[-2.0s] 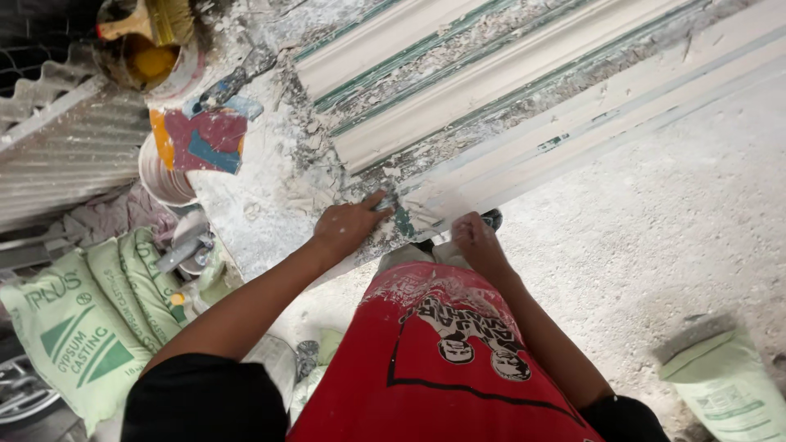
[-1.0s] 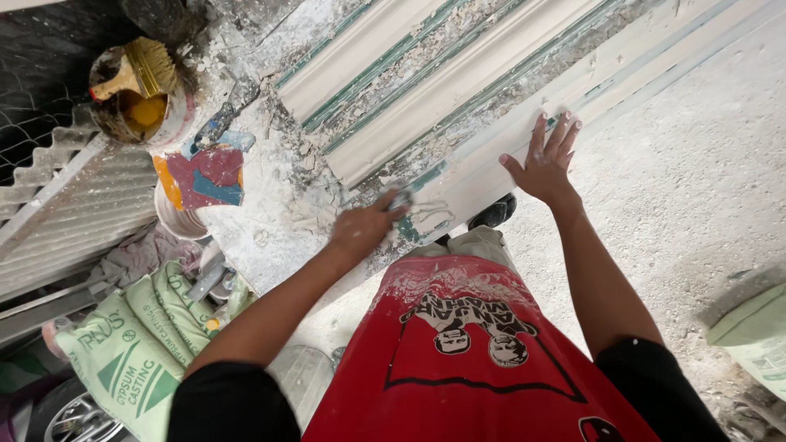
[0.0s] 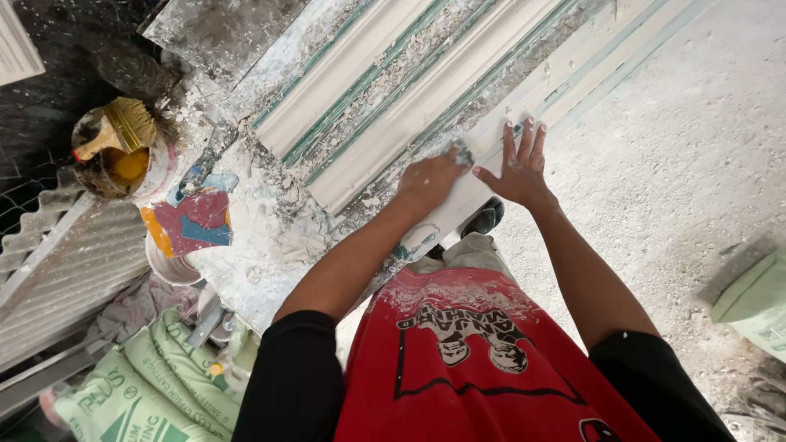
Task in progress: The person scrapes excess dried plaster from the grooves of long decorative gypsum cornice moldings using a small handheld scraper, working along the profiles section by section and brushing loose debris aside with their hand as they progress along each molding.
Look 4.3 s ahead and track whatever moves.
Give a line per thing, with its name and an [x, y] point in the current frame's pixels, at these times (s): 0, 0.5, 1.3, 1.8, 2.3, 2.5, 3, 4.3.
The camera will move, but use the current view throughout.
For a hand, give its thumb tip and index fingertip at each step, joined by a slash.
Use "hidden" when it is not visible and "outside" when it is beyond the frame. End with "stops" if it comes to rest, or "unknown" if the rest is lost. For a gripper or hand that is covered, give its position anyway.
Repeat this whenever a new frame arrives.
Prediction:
small handheld scraper: [462, 155] [467, 142] [420, 182] [493, 119] [482, 134] [465, 146] [472, 135] [527, 93]
left hand: [463, 168]/[465, 158] [469, 157]/[459, 144] [403, 204]/[425, 192] [494, 134]/[490, 119] [474, 153]/[485, 146] [457, 163]/[468, 161] [461, 156]/[480, 147] [514, 113]/[531, 108]
right hand: [475, 173]/[510, 123] [473, 173]/[510, 122] [477, 172]/[513, 122] [473, 172]/[510, 123] [465, 177]/[508, 130] [484, 179]/[511, 132] [549, 97]/[583, 40] [558, 98]/[592, 40]

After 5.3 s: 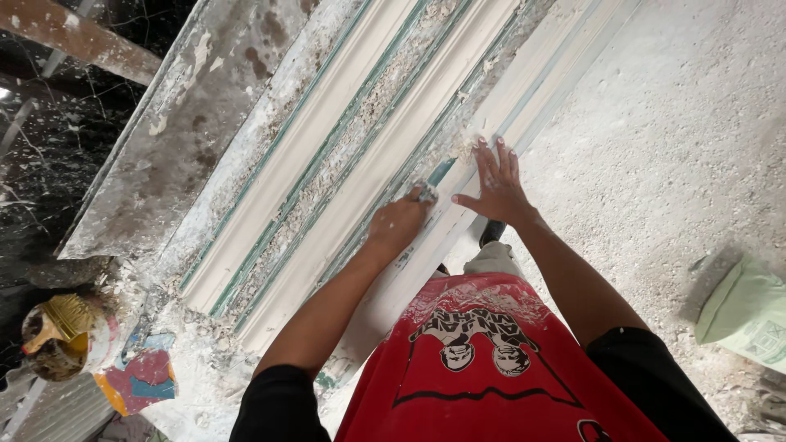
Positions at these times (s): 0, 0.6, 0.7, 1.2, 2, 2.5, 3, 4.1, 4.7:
small handheld scraper: [425, 194] [438, 177] [456, 145] [457, 145] [492, 90] [495, 93] [526, 62] [502, 73] [533, 41]
left hand: [420, 212]/[433, 205] [442, 193]/[446, 187] [463, 159]/[462, 154] [463, 162]/[459, 157] [494, 114]/[500, 103] [498, 108]/[497, 110] [527, 80]/[530, 82] [500, 97]/[507, 82] [540, 58]/[539, 52]
right hand: [454, 200]/[478, 146] [501, 143]/[520, 93] [500, 133]/[518, 82] [495, 139]/[509, 88] [505, 137]/[522, 84] [510, 136]/[534, 82] [513, 135]/[543, 81] [578, 24]/outside [577, 27]/outside

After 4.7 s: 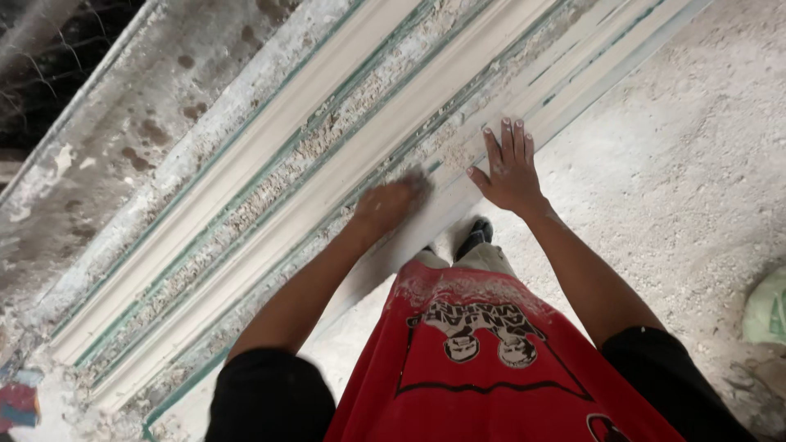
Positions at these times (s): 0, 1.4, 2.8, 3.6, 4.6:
small handheld scraper: [420, 179] [418, 185] [490, 124] [450, 158] [478, 131]
left hand: [420, 199]/[426, 188] [402, 206]/[420, 195] [487, 142]/[493, 137] [433, 180]/[460, 166] [462, 149]/[488, 137]
right hand: [470, 170]/[490, 130] [472, 172]/[494, 134] [470, 178]/[508, 141] [550, 89]/[569, 55] [555, 90]/[577, 56]

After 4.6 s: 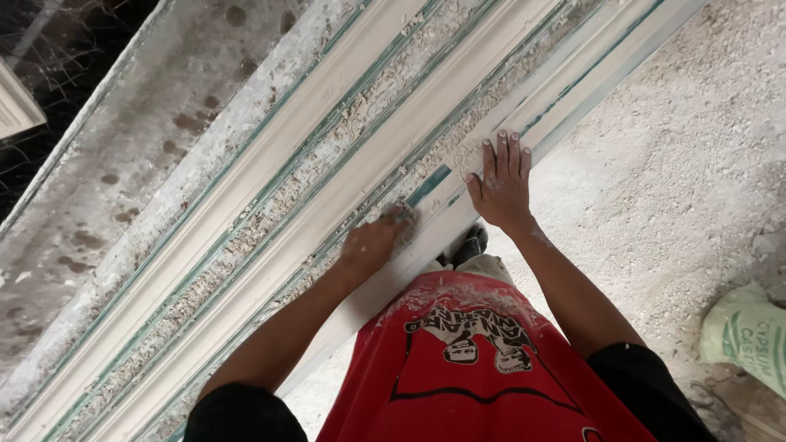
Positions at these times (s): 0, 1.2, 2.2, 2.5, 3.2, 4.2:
small handheld scraper: [403, 214] [439, 180] [449, 164] [460, 160] [504, 114] [529, 85]
left hand: [388, 232]/[414, 218] [418, 206]/[436, 193] [426, 190]/[451, 167] [436, 187]/[462, 167] [492, 140]/[510, 119] [512, 110]/[528, 103]
right hand: [470, 174]/[488, 142] [477, 180]/[527, 132] [557, 87]/[567, 53] [553, 88]/[564, 53] [557, 90]/[566, 54] [554, 105]/[571, 50]

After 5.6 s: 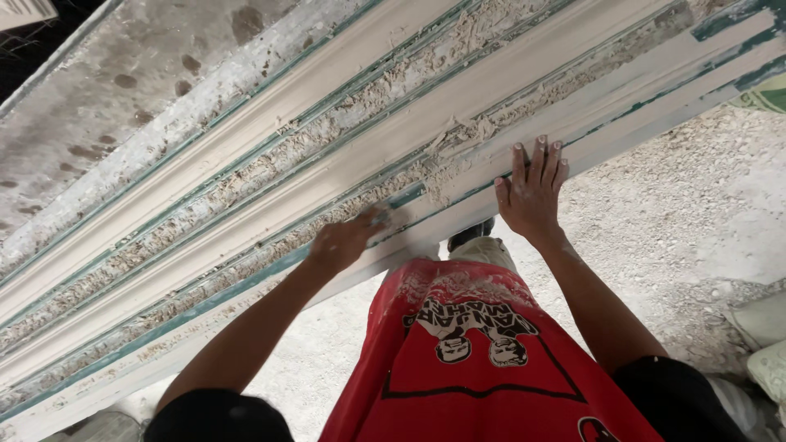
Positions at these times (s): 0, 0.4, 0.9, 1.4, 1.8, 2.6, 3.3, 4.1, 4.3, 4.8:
small handheld scraper: [382, 215] [459, 173] [448, 177] [473, 169] [495, 159] [408, 198] [450, 170] [495, 156] [458, 168] [486, 156]
left hand: [354, 239]/[387, 224] [431, 194]/[455, 187] [435, 201]/[451, 192] [449, 191]/[468, 184] [479, 180]/[489, 177] [385, 219]/[407, 208] [420, 192]/[450, 182] [465, 178]/[491, 168] [432, 188]/[465, 181] [469, 176]/[489, 164]
right hand: [500, 179]/[519, 147] [501, 177]/[522, 144] [500, 178]/[523, 144] [501, 176]/[525, 142] [504, 177]/[543, 138] [503, 182]/[538, 149] [574, 158]/[603, 129] [633, 95]/[661, 65] stops

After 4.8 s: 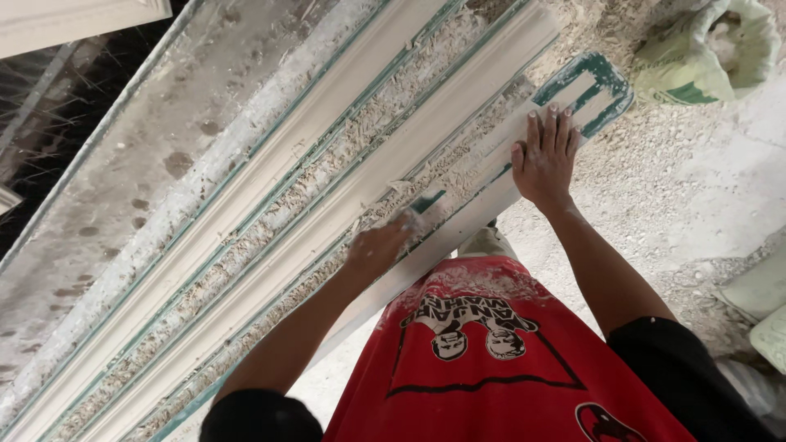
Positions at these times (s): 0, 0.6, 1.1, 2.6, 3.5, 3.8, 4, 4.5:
small handheld scraper: [410, 219] [408, 216] [408, 213] [447, 180] [474, 159] [510, 133] [488, 146] [514, 121]
left hand: [399, 240]/[415, 225] [397, 235]/[415, 224] [394, 237]/[411, 225] [424, 204]/[444, 195] [458, 183]/[484, 168] [493, 157]/[514, 146] [471, 172]/[494, 162] [511, 129]/[509, 144]
right hand: [516, 142]/[532, 112] [516, 144]/[532, 114] [517, 146]/[532, 115] [529, 145]/[535, 117] [574, 105]/[591, 76] stops

